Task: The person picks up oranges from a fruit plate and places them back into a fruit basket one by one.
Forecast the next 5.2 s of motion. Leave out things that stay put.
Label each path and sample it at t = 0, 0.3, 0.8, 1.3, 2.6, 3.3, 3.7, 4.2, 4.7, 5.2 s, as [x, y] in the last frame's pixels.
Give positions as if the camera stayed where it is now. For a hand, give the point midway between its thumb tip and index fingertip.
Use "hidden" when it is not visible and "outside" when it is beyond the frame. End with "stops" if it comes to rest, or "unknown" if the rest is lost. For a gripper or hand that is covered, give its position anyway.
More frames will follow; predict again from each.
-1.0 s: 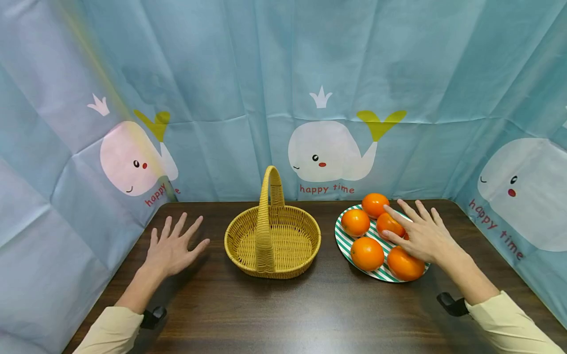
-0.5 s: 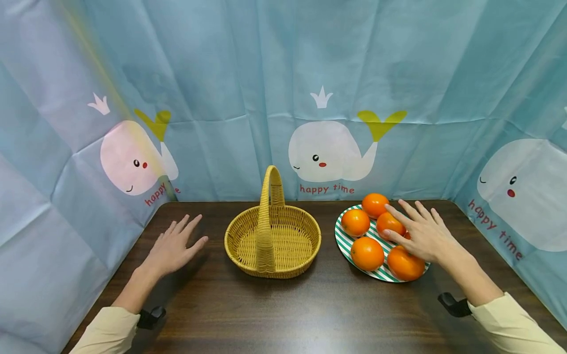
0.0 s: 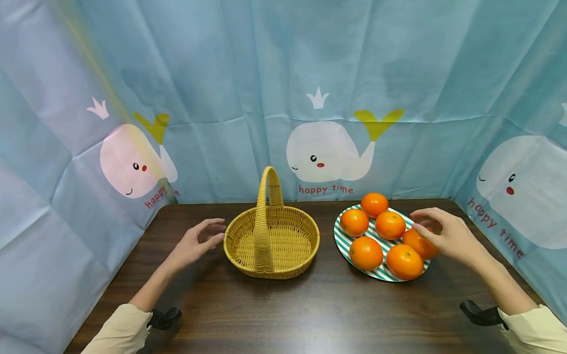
orange: [421, 242] [421, 242] [421, 242] [421, 242] [428, 232] [400, 215] [383, 213] [356, 218] [332, 222] [315, 227]
right hand: [409, 225] [424, 230] [435, 233] [430, 230] [426, 227] [400, 210] [383, 209] [354, 213] [328, 220] [308, 226]

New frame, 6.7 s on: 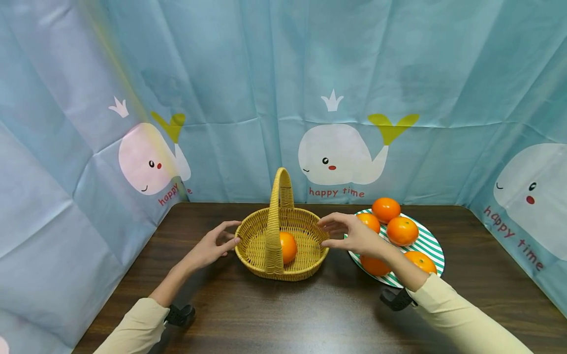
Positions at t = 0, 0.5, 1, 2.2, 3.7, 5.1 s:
orange: [419, 267] [419, 267] [419, 267] [419, 267] [425, 249] [373, 229]
right hand: [315, 237] [348, 230] [383, 228] [421, 258] [426, 248] [373, 228]

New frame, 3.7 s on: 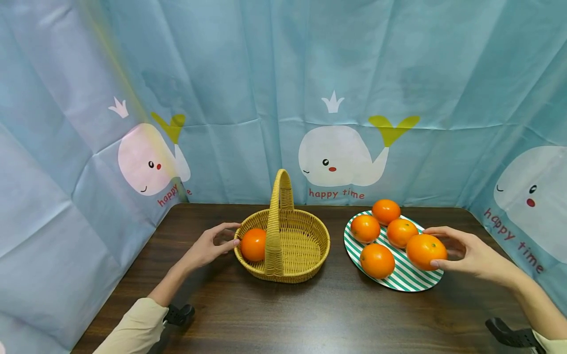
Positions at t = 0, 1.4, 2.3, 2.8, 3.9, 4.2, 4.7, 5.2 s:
orange: [426, 252] [373, 231] [338, 229] [319, 234] [288, 232] stops
right hand: [426, 250] [373, 230] [334, 229] [315, 232] [329, 231] [344, 230] [364, 231] [377, 239]

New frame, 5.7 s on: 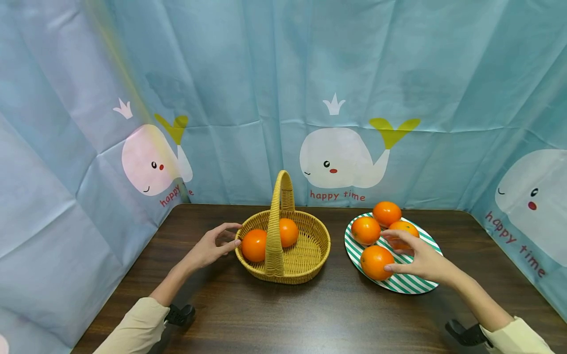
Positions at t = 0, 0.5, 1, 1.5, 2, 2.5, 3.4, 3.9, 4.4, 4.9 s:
orange: [377, 263] [377, 263] [378, 260] [377, 252] [368, 243] [357, 236] [334, 231] [324, 235] [312, 243] [286, 258]
right hand: [381, 253] [375, 261] [375, 259] [376, 251] [367, 241] [356, 235] [332, 230] [322, 235] [309, 243] [315, 240]

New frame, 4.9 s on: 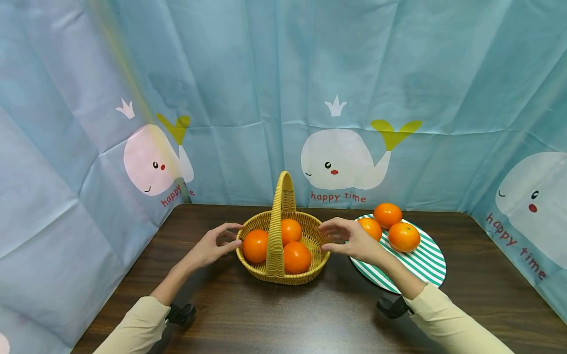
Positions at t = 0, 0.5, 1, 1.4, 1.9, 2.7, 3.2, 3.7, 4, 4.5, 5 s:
orange: [404, 237] [404, 237] [404, 237] [404, 237] [404, 237] [404, 237] [404, 237] [407, 235] [408, 232] [402, 228] [391, 225]
right hand: [316, 241] [338, 239] [363, 234] [384, 234] [410, 231] [408, 231] [403, 235] [407, 232] [408, 230] [404, 227] [393, 223]

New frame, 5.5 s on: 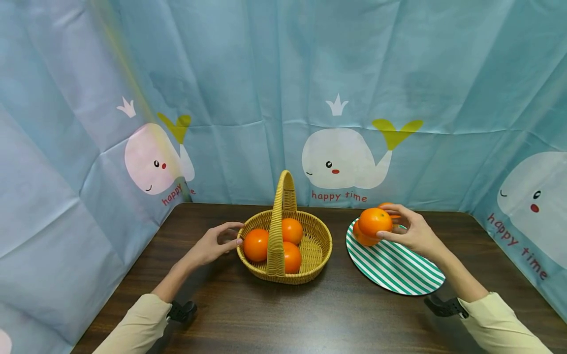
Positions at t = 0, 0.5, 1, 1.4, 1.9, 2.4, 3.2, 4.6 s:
orange: [376, 223] [357, 224] [339, 227] [329, 229] [318, 233] [308, 238] stops
right hand: [377, 221] [358, 222] [339, 225] [327, 228] [316, 233] [328, 232] [362, 229] [367, 228]

